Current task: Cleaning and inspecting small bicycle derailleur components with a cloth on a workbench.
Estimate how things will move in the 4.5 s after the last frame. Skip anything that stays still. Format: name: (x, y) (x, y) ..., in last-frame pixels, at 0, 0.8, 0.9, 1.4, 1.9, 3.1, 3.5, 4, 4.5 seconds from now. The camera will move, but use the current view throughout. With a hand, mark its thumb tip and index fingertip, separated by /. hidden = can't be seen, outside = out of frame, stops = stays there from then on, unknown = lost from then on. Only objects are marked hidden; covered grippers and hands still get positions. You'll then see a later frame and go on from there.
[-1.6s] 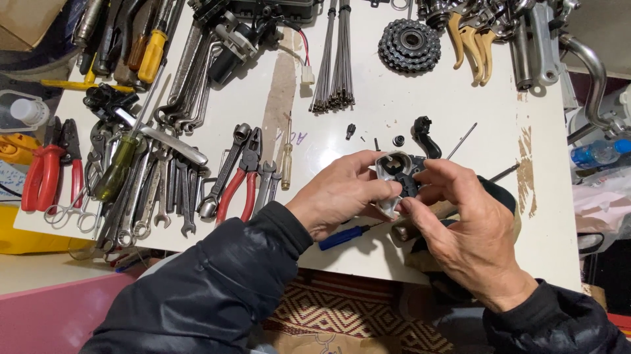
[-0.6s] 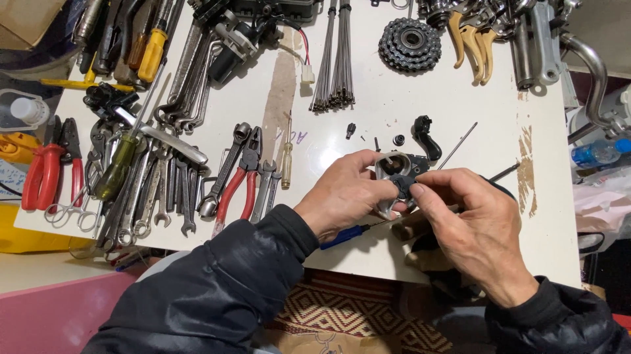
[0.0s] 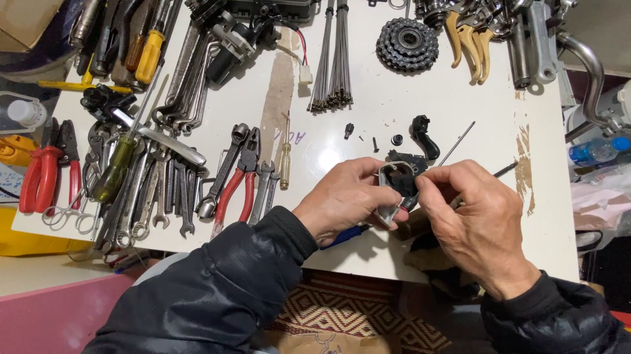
silver shifter housing: (393, 189) (394, 199) (393, 199) (393, 199) (395, 198) (397, 200) (398, 200) stops
left hand: (398, 199)/(403, 182) (404, 196)/(414, 187) (401, 193)/(414, 187) (397, 195)/(413, 185) (404, 190)/(409, 184) (411, 181)/(411, 178) (409, 179)/(410, 184) (408, 185)/(416, 186) (411, 186)/(420, 183)
right hand: (424, 178)/(425, 182) (417, 177)/(420, 177) (417, 177)/(422, 179) (417, 179)/(423, 181) (414, 190)/(409, 173) (415, 189)/(405, 174) (413, 194)/(405, 174) (417, 195)/(409, 174) (417, 194)/(417, 176)

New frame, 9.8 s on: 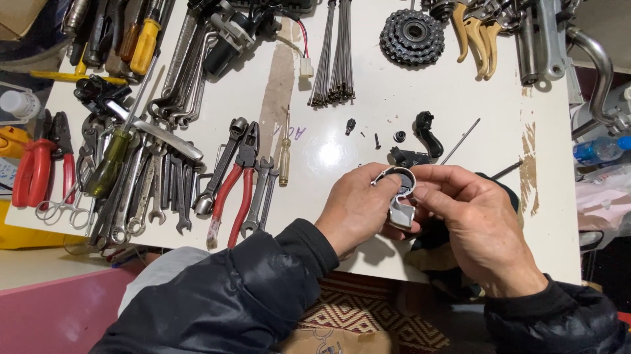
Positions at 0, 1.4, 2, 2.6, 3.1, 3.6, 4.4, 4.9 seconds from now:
silver shifter housing: (398, 195) (402, 202) (406, 201) (404, 196) (400, 195) (403, 195) (428, 184) (419, 173)
left hand: (400, 177)/(410, 179) (405, 179)/(415, 181) (404, 180)/(417, 175) (402, 188)/(416, 187) (396, 179)/(407, 171) (397, 182)/(416, 172) (434, 197)/(429, 146) (420, 196)/(415, 138)
right hand: (414, 191)/(410, 174) (415, 194)/(410, 177) (421, 190)/(414, 174) (420, 188)/(417, 173) (418, 189)/(414, 173) (421, 188)/(417, 172) (436, 178)/(436, 165) (459, 172)/(432, 157)

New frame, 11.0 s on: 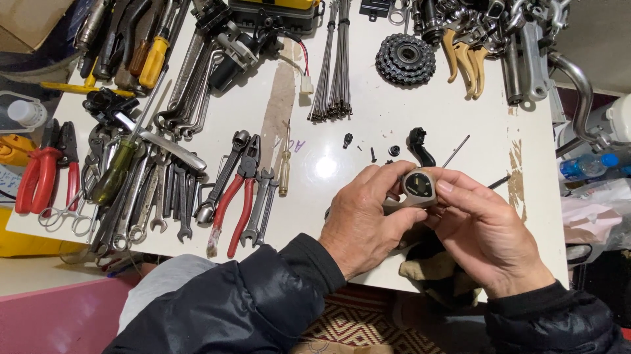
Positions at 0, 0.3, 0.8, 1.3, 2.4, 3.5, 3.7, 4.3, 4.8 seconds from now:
silver shifter housing: (414, 190) (413, 190) (413, 189) (414, 190) (374, 155) (331, 170) (339, 177) (357, 183) (353, 171)
black plastic dial insert: hidden hidden hidden hidden (379, 143) (337, 160) (346, 167) (364, 174) (359, 162)
left hand: (420, 214)/(414, 167) (422, 214)/(413, 170) (421, 214)/(414, 168) (421, 215)/(414, 169) (368, 149)/(382, 153) (320, 162)/(332, 159) (329, 170)/(339, 165) (352, 176)/(361, 174) (349, 163)/(358, 161)
right hand: (443, 188)/(421, 172) (441, 187)/(420, 172) (442, 187)/(420, 172) (442, 188)/(420, 173) (403, 207)/(400, 207) (357, 221)/(354, 204) (345, 227)/(344, 211) (352, 229)/(358, 205) (342, 220)/(353, 200)

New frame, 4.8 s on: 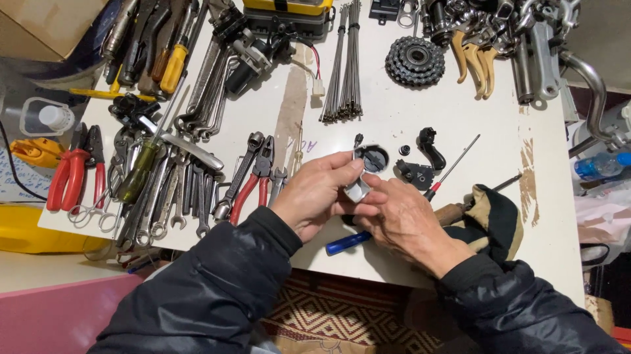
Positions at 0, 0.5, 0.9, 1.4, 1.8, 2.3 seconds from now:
silver shifter housing: (367, 168) (342, 148) (328, 134) (334, 175) (339, 175) (347, 169)
black plastic dial insert: (373, 159) (347, 138) (331, 124) (338, 166) (344, 167) (350, 162)
left hand: (362, 160)/(371, 158) (336, 141)/(342, 141) (318, 129)/(327, 128) (329, 167)/(332, 176) (334, 168)/(334, 176) (343, 160)/(339, 169)
right hand: (355, 217)/(365, 197) (361, 217)/(363, 196) (379, 172)/(374, 168) (371, 173)/(367, 172) (376, 181)/(367, 179) (364, 223)/(355, 198)

